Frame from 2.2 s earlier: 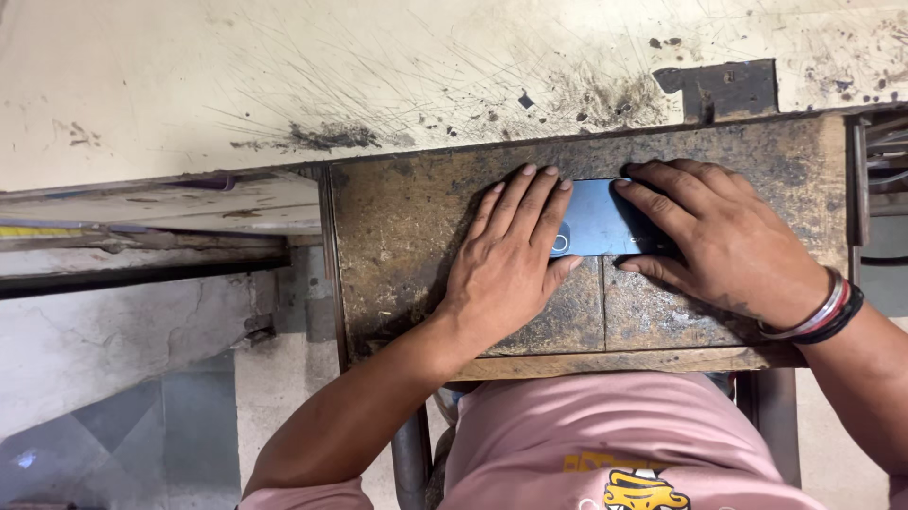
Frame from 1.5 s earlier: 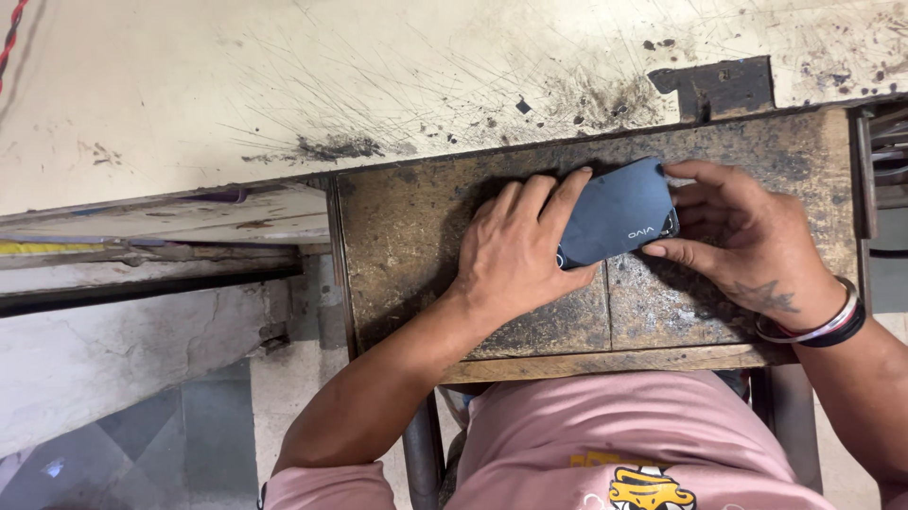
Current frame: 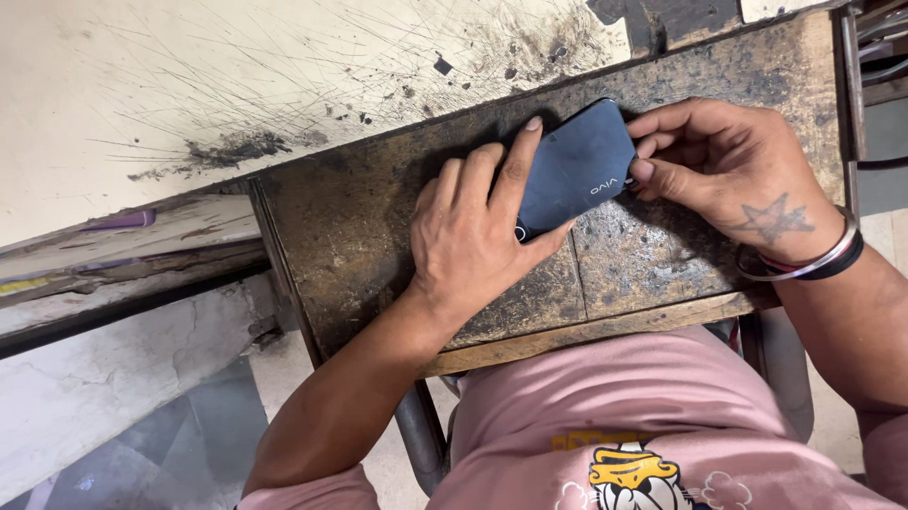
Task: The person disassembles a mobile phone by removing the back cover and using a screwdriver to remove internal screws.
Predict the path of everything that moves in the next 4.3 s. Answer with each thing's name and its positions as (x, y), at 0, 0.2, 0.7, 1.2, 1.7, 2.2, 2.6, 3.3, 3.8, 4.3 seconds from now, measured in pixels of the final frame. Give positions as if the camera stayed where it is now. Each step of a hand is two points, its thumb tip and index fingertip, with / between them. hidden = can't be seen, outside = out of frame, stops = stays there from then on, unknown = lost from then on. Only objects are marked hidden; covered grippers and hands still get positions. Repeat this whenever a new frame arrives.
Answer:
blue-grey phone back cover: (556, 178) (556, 179) (565, 180) (576, 193) (385, 176) (267, 110) (170, 96) stops
mobile phone body: (575, 198) (574, 199) (581, 198) (586, 138) (561, 183) (556, 196) (545, 201) (541, 195) stops
left hand: (565, 224)/(531, 125) (563, 225)/(532, 127) (566, 228)/(540, 126) (588, 247)/(553, 136) (437, 223)/(419, 112) (235, 107)/(232, 70) (340, 217)/(219, 164) (495, 261)/(469, 155) stops
right hand: (641, 170)/(631, 134) (642, 170)/(631, 137) (648, 173)/(639, 143) (662, 174)/(650, 141) (655, 168)/(658, 132) (647, 169)/(657, 137) (617, 234)/(606, 130) (606, 240)/(602, 127) (706, 176)/(722, 105) (690, 201)/(704, 158)

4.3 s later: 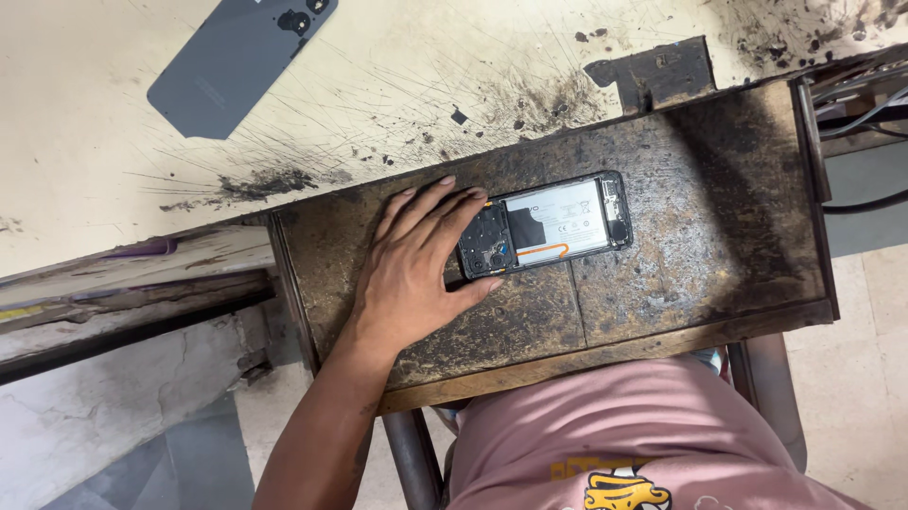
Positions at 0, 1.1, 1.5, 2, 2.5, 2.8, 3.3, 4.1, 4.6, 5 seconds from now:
silver precision screwdriver: hidden (836, 94) (770, 188) (670, 178) (651, 181) (640, 183) (652, 179) (661, 172) (672, 171) (646, 176)
right hand: (675, 239)/(687, 201) (784, 158)/(793, 152) (754, 170)/(759, 157) (666, 179)/(662, 159) (672, 182)/(655, 168) (693, 194)/(667, 168) (693, 202)/(638, 179) (680, 190)/(649, 168) (679, 192)/(654, 170) (669, 182)/(639, 161)

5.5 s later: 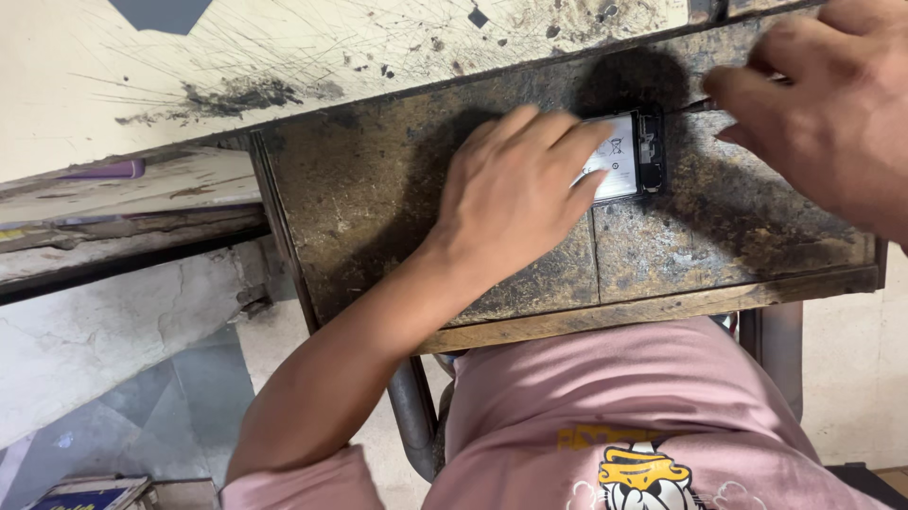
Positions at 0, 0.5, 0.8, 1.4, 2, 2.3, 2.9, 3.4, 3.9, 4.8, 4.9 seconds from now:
blue-grey phone back cover: (162, 10) (162, 10) (162, 10) (162, 10) (162, 10) outside outside outside (142, 13) stops
mobile phone body: (603, 159) (568, 161) (565, 164) (547, 168) (547, 168) (547, 168) (547, 168) (547, 168) (558, 164) (566, 171) (565, 171)
silver precision screwdriver: (709, 103) (747, 111) (755, 116) (781, 125) (771, 127) (771, 131) (756, 101) (747, 94) (713, 106) (697, 108) (697, 107)
left hand: (599, 181)/(594, 129) (659, 128)/(645, 109) (651, 111)/(645, 104) (600, 150)/(588, 142) outside outside outside outside (512, 184)/(499, 127) (517, 192)/(505, 136) (516, 192)/(506, 136)
right hand: (739, 120)/(711, 85) (767, 118)/(749, 107) (765, 130)/(760, 106) (779, 139)/(783, 125) (763, 136)/(775, 128) (760, 139)/(771, 130) (758, 111)/(760, 105) (772, 96)/(765, 81) (719, 117)/(728, 93) (701, 114)/(709, 92) (700, 115)/(710, 97)

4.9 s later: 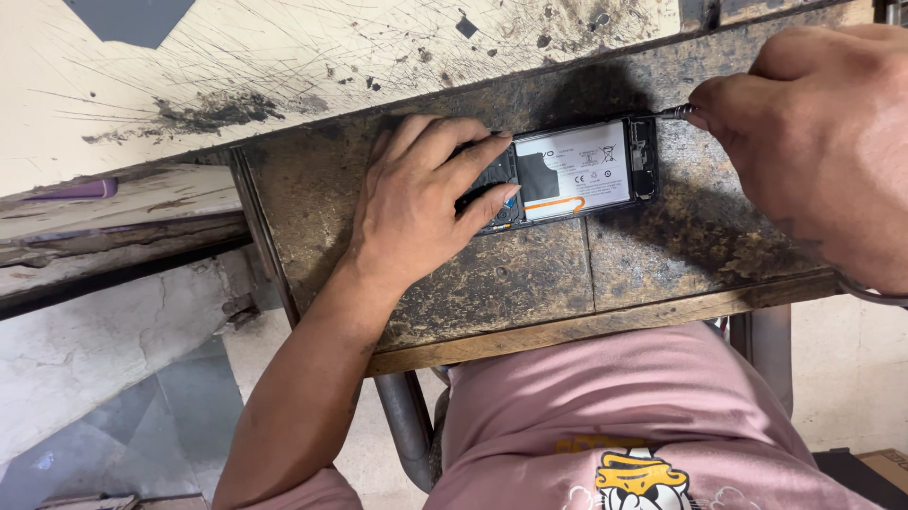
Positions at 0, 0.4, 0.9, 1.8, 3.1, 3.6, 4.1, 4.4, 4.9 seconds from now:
silver precision screwdriver: (687, 111) (695, 105) (661, 111) (706, 93) (708, 105) (754, 138) (769, 144) (785, 137) (770, 135)
left hand: (510, 194)/(499, 139) (508, 194)/(498, 139) (510, 194)/(497, 139) (514, 197)/(498, 143) (629, 137)/(612, 109) (614, 114)/(618, 93) (637, 93)/(623, 111) (647, 98)/(632, 116) unknown
right hand: (690, 118)/(700, 100) (729, 146)/(674, 116) (722, 147)/(658, 106) (731, 117)/(664, 88) (724, 110)/(707, 91) (757, 151)/(759, 128) (770, 154)/(779, 149) (777, 154)/(788, 146) (787, 150)/(794, 147)

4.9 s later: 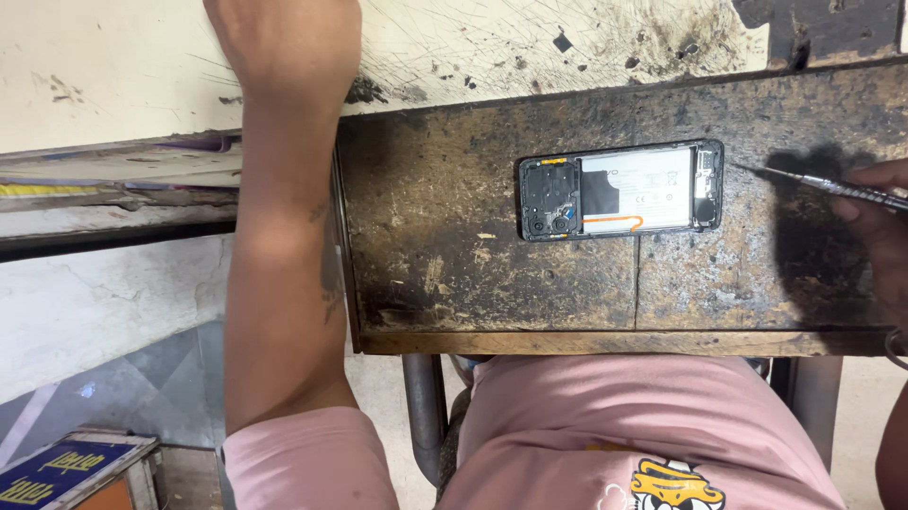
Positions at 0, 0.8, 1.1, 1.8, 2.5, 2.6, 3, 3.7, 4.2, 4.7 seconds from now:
silver precision screwdriver: (831, 187) (780, 189) (786, 184) (727, 178) (741, 173) (774, 174) (799, 173) (754, 176) (798, 170) (828, 190)
right hand: (848, 203)/(855, 202) (798, 198)/(802, 179) (792, 189)/(804, 175) (800, 192)/(776, 182) (810, 186)/(757, 155) (824, 199)/(754, 169) (810, 196)/(757, 161) (797, 175)/(768, 151) (834, 183)/(804, 168) (834, 204)/(836, 188)

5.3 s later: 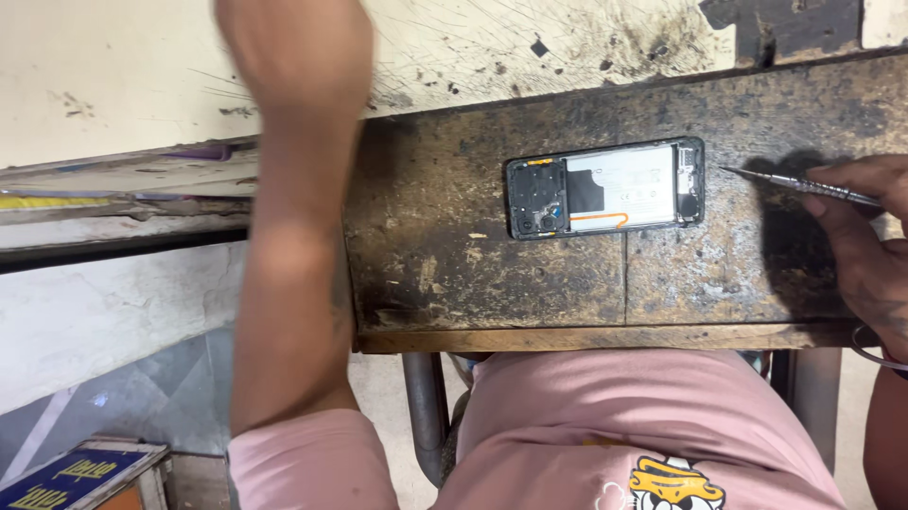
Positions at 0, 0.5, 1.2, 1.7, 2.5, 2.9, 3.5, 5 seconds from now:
mobile phone body: (606, 188) (606, 188) (620, 190) (617, 193) (616, 193) (616, 194) (615, 196) (561, 190)
silver precision screwdriver: (809, 187) (804, 195) (774, 211) (757, 209) (724, 201) (729, 202) (736, 201) (807, 210)
right hand: (822, 199)/(824, 195) (815, 204)/(820, 202) (784, 218)/(781, 191) (772, 218)/(763, 191) (804, 236)/(747, 200) (793, 224)/(736, 195) (785, 220)/(732, 188) (802, 214)/(804, 201)

